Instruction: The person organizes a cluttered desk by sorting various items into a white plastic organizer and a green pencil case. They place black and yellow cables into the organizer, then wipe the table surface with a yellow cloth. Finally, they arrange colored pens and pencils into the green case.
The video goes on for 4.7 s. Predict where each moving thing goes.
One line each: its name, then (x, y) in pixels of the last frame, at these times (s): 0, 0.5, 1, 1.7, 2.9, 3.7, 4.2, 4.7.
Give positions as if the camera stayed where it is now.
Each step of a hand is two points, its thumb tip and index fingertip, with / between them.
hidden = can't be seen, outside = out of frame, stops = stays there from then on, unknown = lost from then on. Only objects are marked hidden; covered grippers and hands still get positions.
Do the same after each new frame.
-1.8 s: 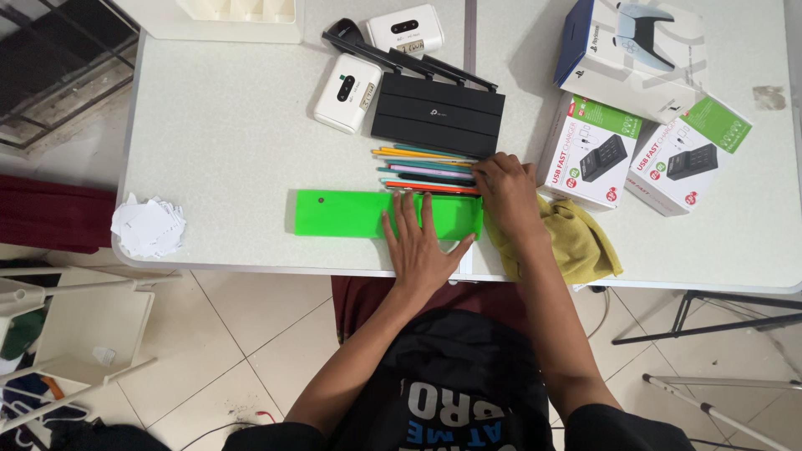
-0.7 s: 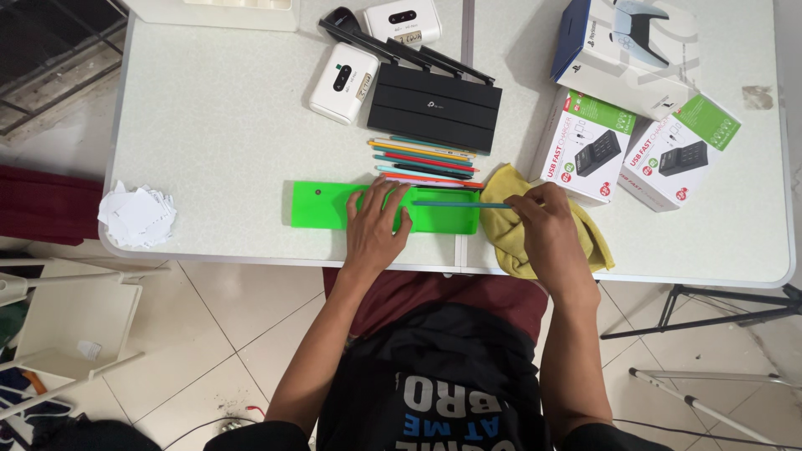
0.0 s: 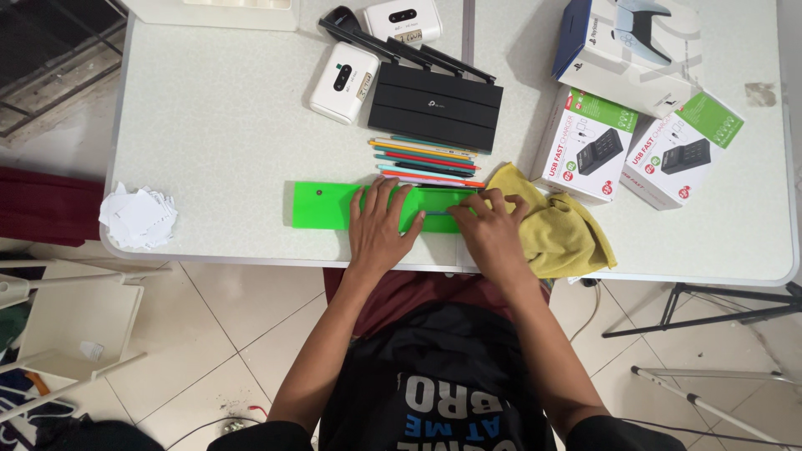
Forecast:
teal pencil: (439, 213) (429, 229) (433, 235) stops
teal pencil: (427, 162) (427, 162) (427, 162) (425, 162) (468, 202) (435, 220) (433, 232) (433, 232)
right hand: (461, 222)/(451, 211) (439, 234)/(443, 216) (460, 211)/(460, 204) (467, 171)/(464, 165) (519, 196)/(514, 188) (457, 226)/(452, 220) (465, 223)/(452, 211) (478, 166)/(471, 157)

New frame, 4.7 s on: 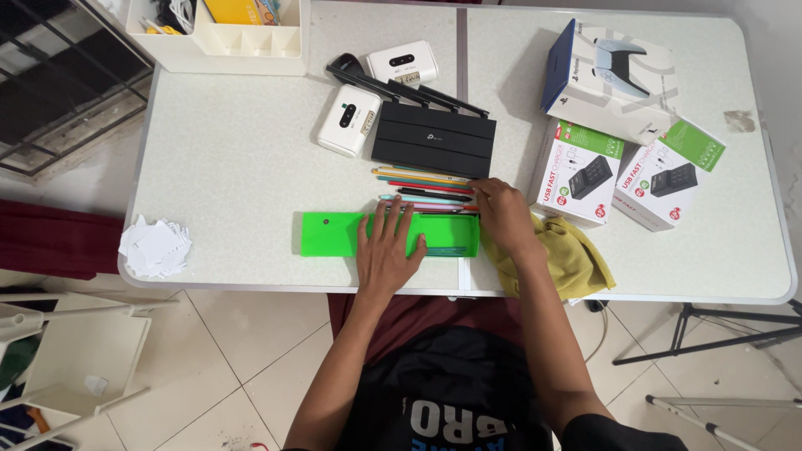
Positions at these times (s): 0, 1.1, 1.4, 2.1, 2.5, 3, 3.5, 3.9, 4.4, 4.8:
teal pencil: (427, 179) (443, 194) (469, 200) (441, 235) (435, 245) stops
left hand: (421, 236)/(408, 205) (420, 237)/(406, 210) (421, 236)/(406, 209) (421, 237)/(406, 209) (420, 237)/(405, 209) (420, 239)/(406, 211) (421, 241)/(405, 213) (420, 241)/(404, 213) (416, 226)/(400, 201) (426, 173)/(435, 142)
right hand: (478, 191)/(471, 182) (492, 204)/(486, 194) (529, 207)/(522, 198) (464, 243)/(459, 233) (459, 253)/(453, 243) (466, 213)/(465, 191) (474, 205)/(478, 178) (473, 196)/(476, 176) (482, 183)/(486, 175) (480, 186)/(482, 171)

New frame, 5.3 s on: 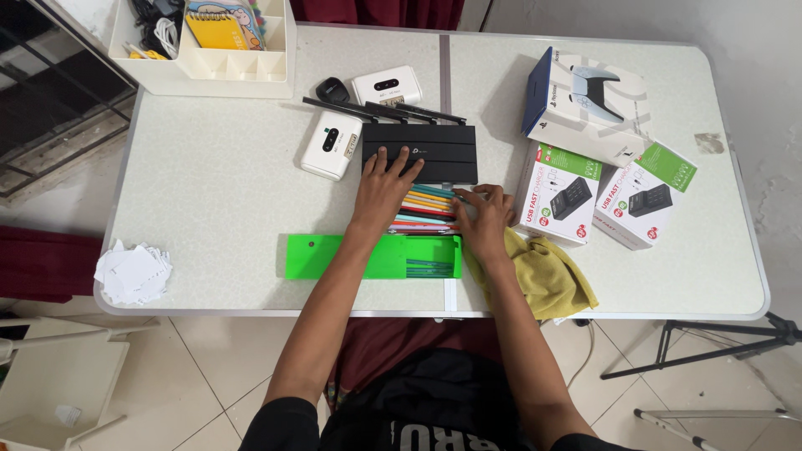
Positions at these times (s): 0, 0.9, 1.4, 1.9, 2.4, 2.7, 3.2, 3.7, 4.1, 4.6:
teal pencil: (432, 190) (434, 195) (436, 198) (443, 196) (442, 197) (460, 200) (427, 247) (411, 248) (413, 258) (412, 261)
left hand: (404, 182)/(420, 160) (408, 180)/(421, 160) (397, 181)/(418, 162) (404, 186)/(409, 165) (400, 200)/(401, 185) (400, 209)/(400, 196) (404, 249)/(399, 222) stops
right hand: (455, 203)/(457, 192) (451, 210)/(450, 195) (460, 212)/(455, 201) (475, 210)/(470, 200) (469, 211)/(464, 191) (489, 209)/(486, 196) (460, 256)/(455, 248) (417, 252)/(413, 244) (412, 253)/(407, 245) (411, 266)/(407, 257)

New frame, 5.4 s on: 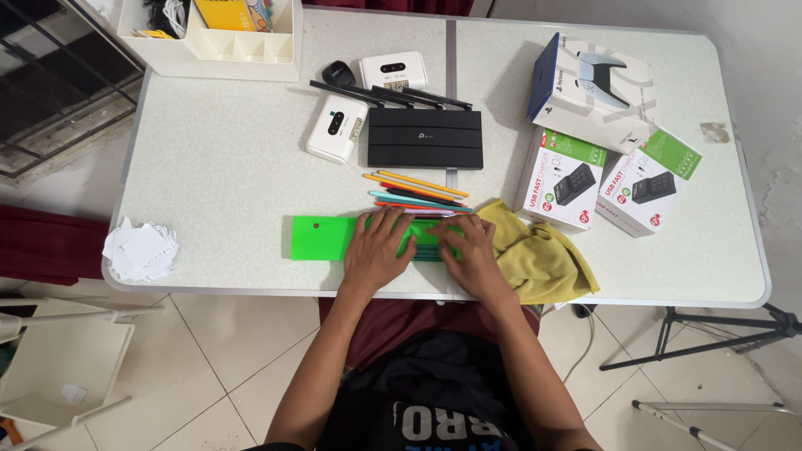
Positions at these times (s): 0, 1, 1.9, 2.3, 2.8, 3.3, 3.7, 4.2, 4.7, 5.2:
teal pencil: (420, 198) (416, 193) (450, 216) (445, 228) (420, 236) (420, 236) (424, 242) stops
orange pencil: (422, 207) (422, 207) (422, 207) (422, 207) (422, 207) (422, 207) (419, 204) (430, 202) (482, 220) (437, 229)
right hand: (441, 245)/(432, 233) (452, 202)/(444, 194) (486, 224)/(486, 214) (475, 240)/(476, 227) (424, 240)/(423, 232) (434, 244)/(424, 236) (472, 210)/(458, 201) (477, 214)/(470, 204) (535, 212)/(533, 208) (466, 232)/(465, 223)

